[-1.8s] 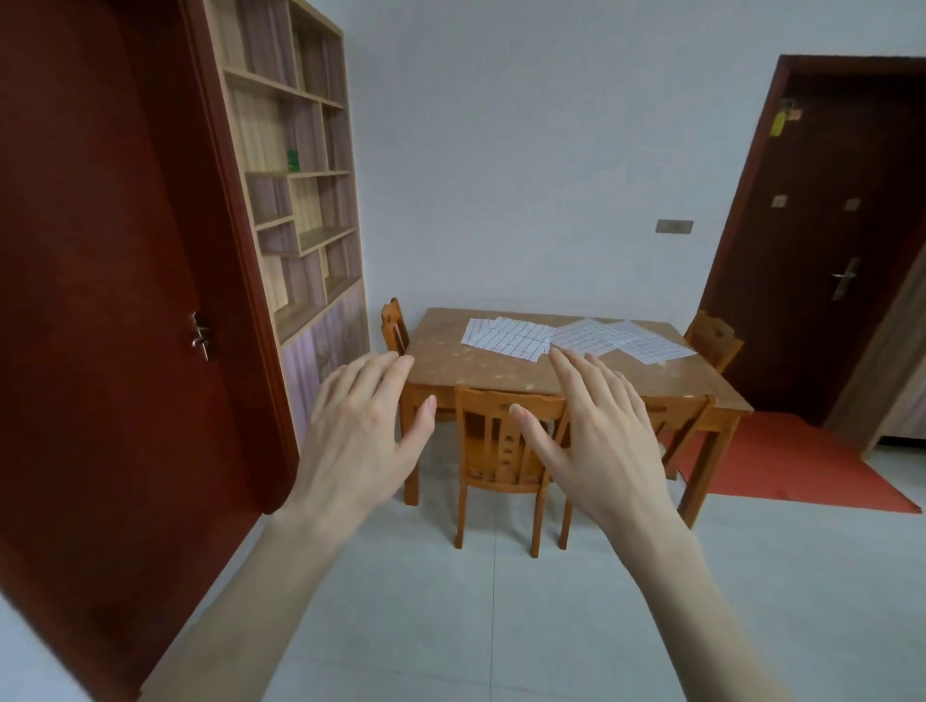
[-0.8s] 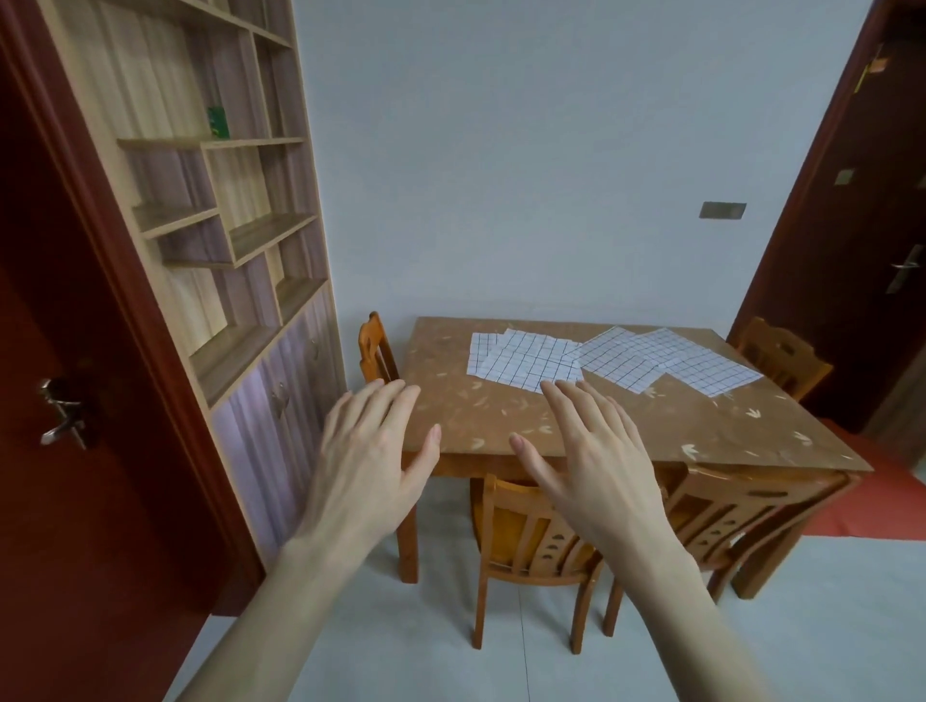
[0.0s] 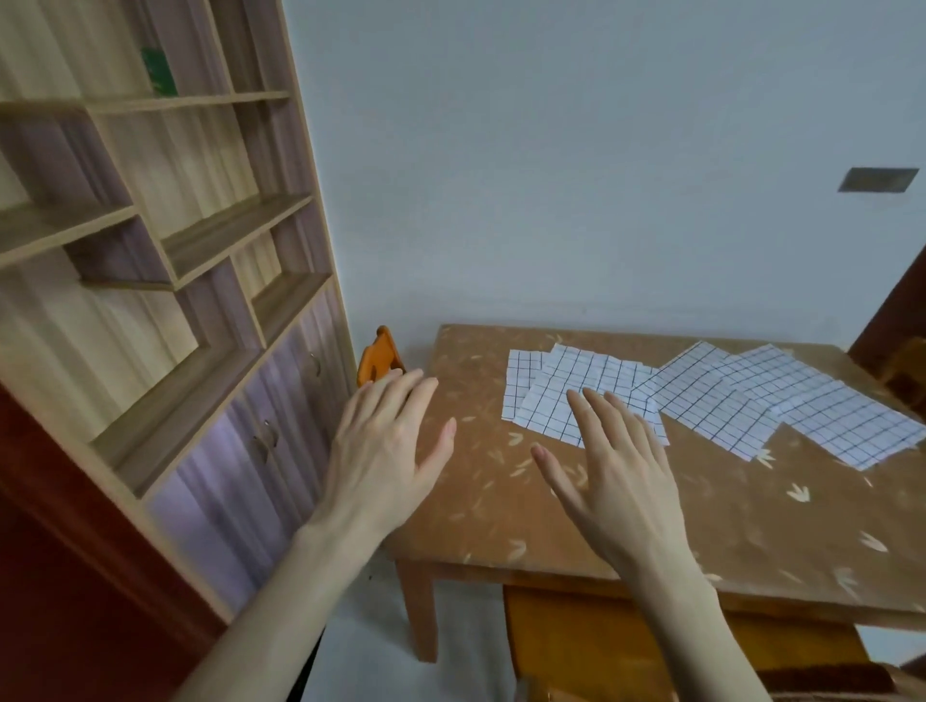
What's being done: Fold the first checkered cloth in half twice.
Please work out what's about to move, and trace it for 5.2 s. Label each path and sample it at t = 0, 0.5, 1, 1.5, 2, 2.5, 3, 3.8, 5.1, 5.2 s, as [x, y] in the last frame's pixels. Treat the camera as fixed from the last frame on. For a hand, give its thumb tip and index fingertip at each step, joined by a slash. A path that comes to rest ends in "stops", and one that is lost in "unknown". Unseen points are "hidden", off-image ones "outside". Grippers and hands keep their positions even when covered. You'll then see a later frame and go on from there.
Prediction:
white checkered cloth: [583, 392] [583, 392] [583, 392] [583, 392] [583, 392] [586, 402] [583, 387] [537, 338] [511, 408] [502, 422]
left hand: [447, 422]/[430, 383] [457, 333]/[452, 314] [494, 312]/[495, 301] [543, 338]/[544, 330] [563, 372]/[566, 363] [554, 394]/[562, 386] [552, 367]/[551, 365] [490, 319]/[491, 321] [484, 407]/[490, 413] [475, 433]/[479, 433]
right hand: [540, 445]/[578, 396] [527, 358]/[562, 336] [557, 335]/[588, 322] [600, 353]/[622, 341] [616, 390]/[624, 378] [615, 409]/[616, 402] [619, 388]/[620, 387] [595, 337]/[593, 335] [476, 408]/[478, 411] [483, 415]/[484, 421]

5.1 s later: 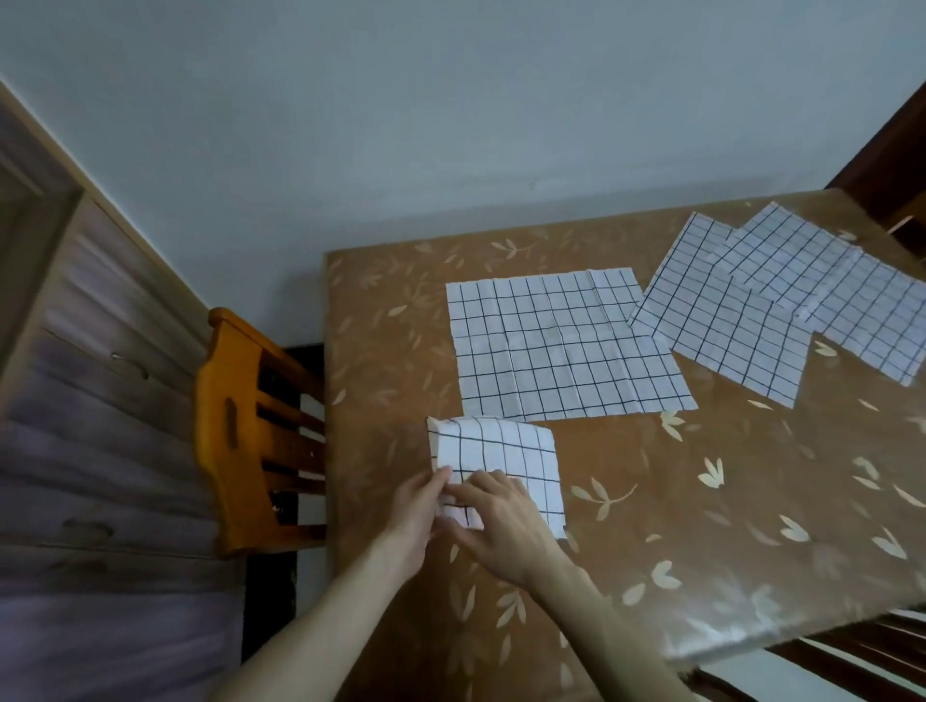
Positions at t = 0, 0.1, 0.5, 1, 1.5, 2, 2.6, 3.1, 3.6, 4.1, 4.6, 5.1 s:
white checkered cloth: [499, 466] [485, 481] [480, 494] [483, 497] [488, 499] [494, 496] [497, 494] [496, 495] [467, 485] [465, 492] [465, 497] [464, 504]
left hand: [452, 470]/[462, 473] [443, 503]/[448, 496] [412, 460]/[406, 496] [421, 452]/[422, 476] [430, 442]/[429, 456] [454, 483]/[449, 449] [473, 500]/[471, 461] [491, 512]/[486, 476] [458, 468]/[456, 470] [444, 475]/[421, 458] [440, 469]/[433, 459] [439, 458]/[428, 451]
right hand: [445, 509]/[445, 493] [458, 508]/[458, 497] [516, 456]/[523, 423] [514, 452]/[521, 447] [530, 449]/[530, 445] [525, 474]/[530, 437] [530, 472]/[541, 433] [535, 485]/[541, 481] [481, 480]/[465, 486] [495, 470]/[491, 446] [484, 468]/[486, 442] [480, 461]/[484, 462]

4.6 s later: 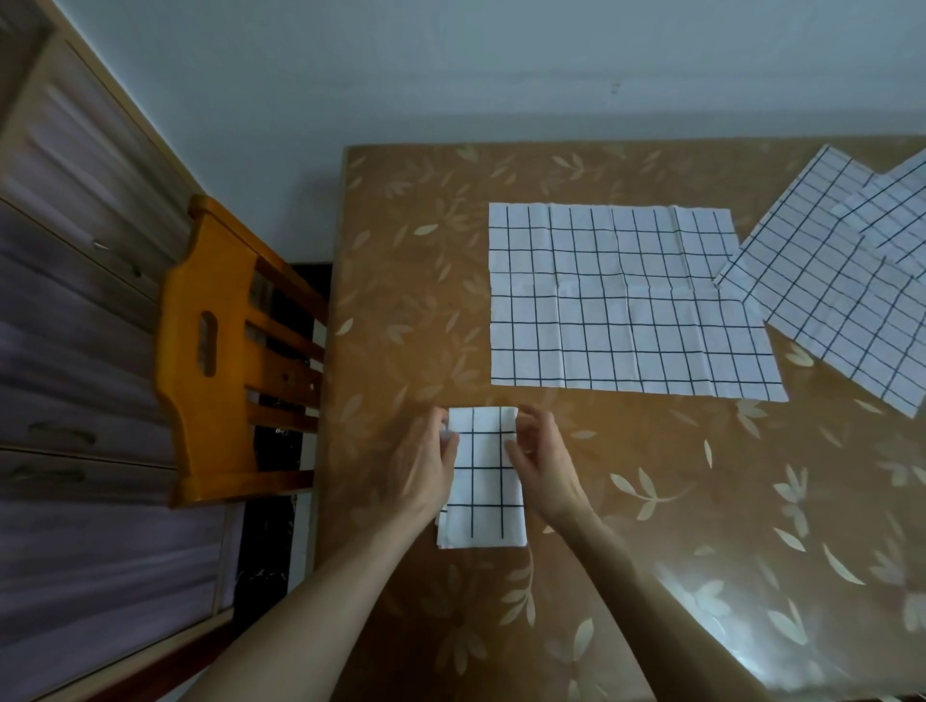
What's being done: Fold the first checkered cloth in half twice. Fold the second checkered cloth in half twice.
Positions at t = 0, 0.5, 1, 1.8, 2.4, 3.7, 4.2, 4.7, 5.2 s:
white checkered cloth: [482, 476] [480, 486] [497, 487] [511, 514] [512, 554] [515, 565] stops
left hand: [454, 433]/[448, 420] [455, 421]/[443, 410] [471, 432]/[470, 439] [453, 465]/[454, 474] [462, 543]/[462, 510] [503, 579]/[494, 527] [627, 579]/[604, 520] [815, 622]/[755, 555] [826, 532]/[762, 475]
right hand: [510, 440]/[516, 408] [506, 431]/[510, 433] [511, 457]/[520, 466] [569, 473]/[573, 494] [559, 551]/[585, 510] [560, 582]/[583, 520] [703, 592]/[715, 524] [906, 621]/[889, 538] [916, 553]/[876, 481]

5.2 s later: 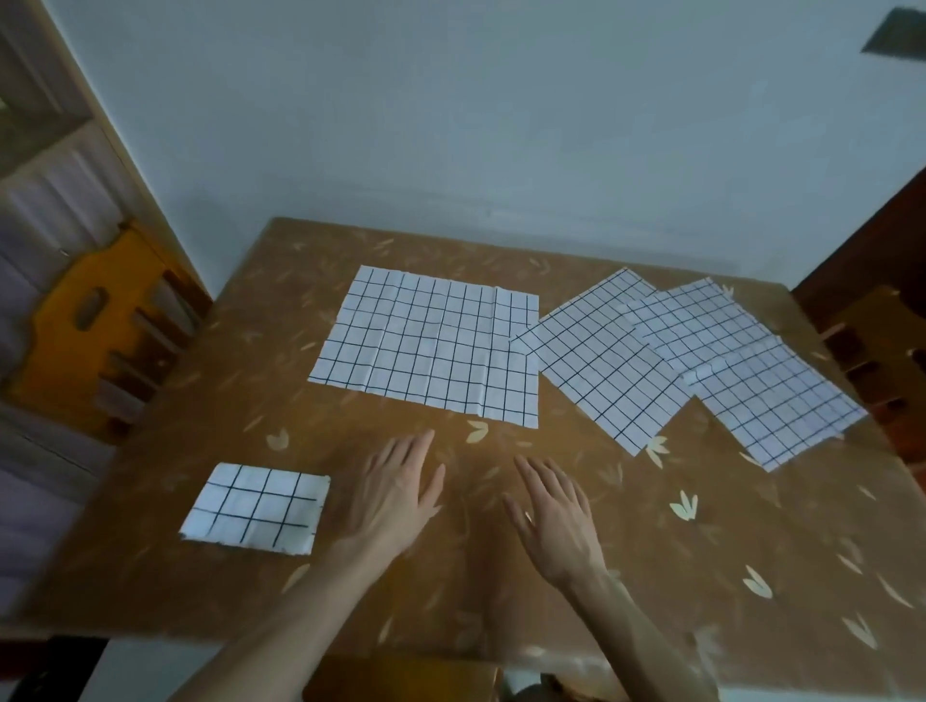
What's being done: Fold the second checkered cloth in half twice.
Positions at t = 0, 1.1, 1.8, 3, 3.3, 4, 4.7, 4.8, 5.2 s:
white checkered cloth: [435, 342] [431, 377] [444, 438] [455, 444] [462, 443] [466, 439] [489, 514] [500, 519] [487, 515]
left hand: [440, 462]/[429, 432] [466, 460]/[475, 423] [372, 414]/[358, 390] [336, 401]/[340, 380] [343, 399]/[347, 390] [354, 379]/[352, 384] [375, 473]/[362, 448] [380, 468]/[370, 453] [426, 484]/[419, 454]
right hand: [509, 492]/[520, 454] [498, 476]/[491, 469] [532, 452]/[542, 427] [562, 423]/[563, 417] [585, 412]/[586, 413] [579, 383]/[576, 387] [612, 472]/[613, 463] [624, 471]/[622, 463] [560, 491]/[566, 451]

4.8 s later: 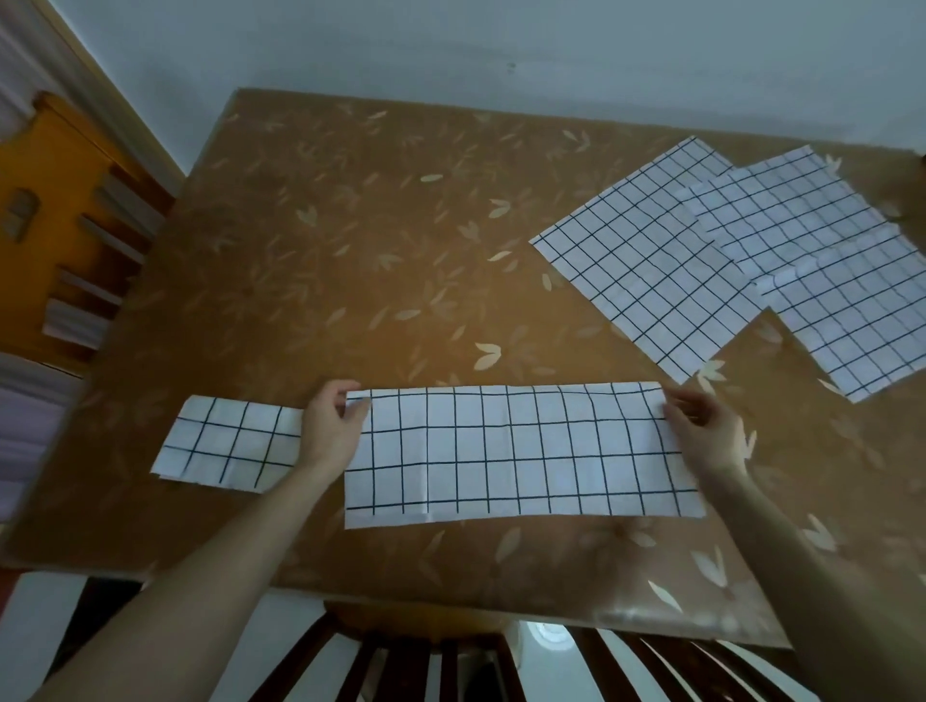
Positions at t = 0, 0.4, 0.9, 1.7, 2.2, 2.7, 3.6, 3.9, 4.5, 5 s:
white checkered cloth: [514, 452] [501, 446] [505, 448] [455, 447] [438, 448] [417, 442] [426, 437] [428, 456] [456, 427] [464, 435]
left hand: [369, 402]/[358, 384] [423, 420]/[416, 385] [480, 440]/[481, 404] [506, 388]/[540, 405] [402, 398]/[401, 420] [360, 398]/[347, 384] [399, 420]/[401, 384] [418, 407]/[425, 347] [406, 391]/[411, 382] [411, 440]/[400, 386]
right hand: [667, 407]/[665, 397] [584, 430]/[594, 381] [627, 410]/[652, 376] [512, 406]/[514, 374] [507, 415]/[495, 392] [464, 443]/[475, 394] [489, 432]/[492, 421] [485, 424]/[480, 421] [492, 424]/[502, 408] [503, 429]/[505, 406]

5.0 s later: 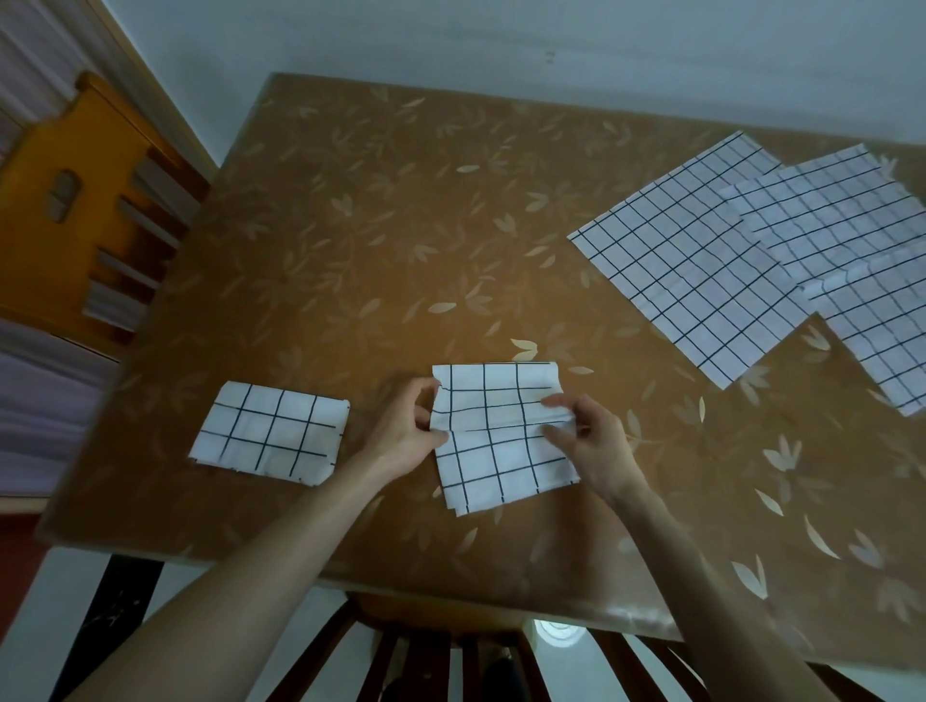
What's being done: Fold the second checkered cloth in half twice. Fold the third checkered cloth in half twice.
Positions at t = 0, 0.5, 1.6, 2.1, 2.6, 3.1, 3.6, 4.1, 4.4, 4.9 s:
white checkered cloth: [502, 433] [499, 436] [480, 458] [480, 453] [478, 456] [478, 455] [496, 460] stops
left hand: [448, 435]/[437, 380] [440, 411]/[444, 408] [465, 485]/[455, 420] [443, 476]/[449, 428] [460, 461]/[468, 431] [461, 463]/[460, 418] [497, 471]/[487, 421] [634, 499]/[609, 442] [736, 497]/[697, 442] [762, 417]/[726, 385]
right hand: [544, 428]/[545, 405] [551, 424]/[548, 417] [497, 466]/[508, 413] [493, 477]/[510, 421] [480, 475]/[487, 426] [480, 468]/[488, 420] [547, 472]/[558, 420] [734, 507]/[754, 440] [843, 499]/[855, 429] [779, 400]/[783, 359]

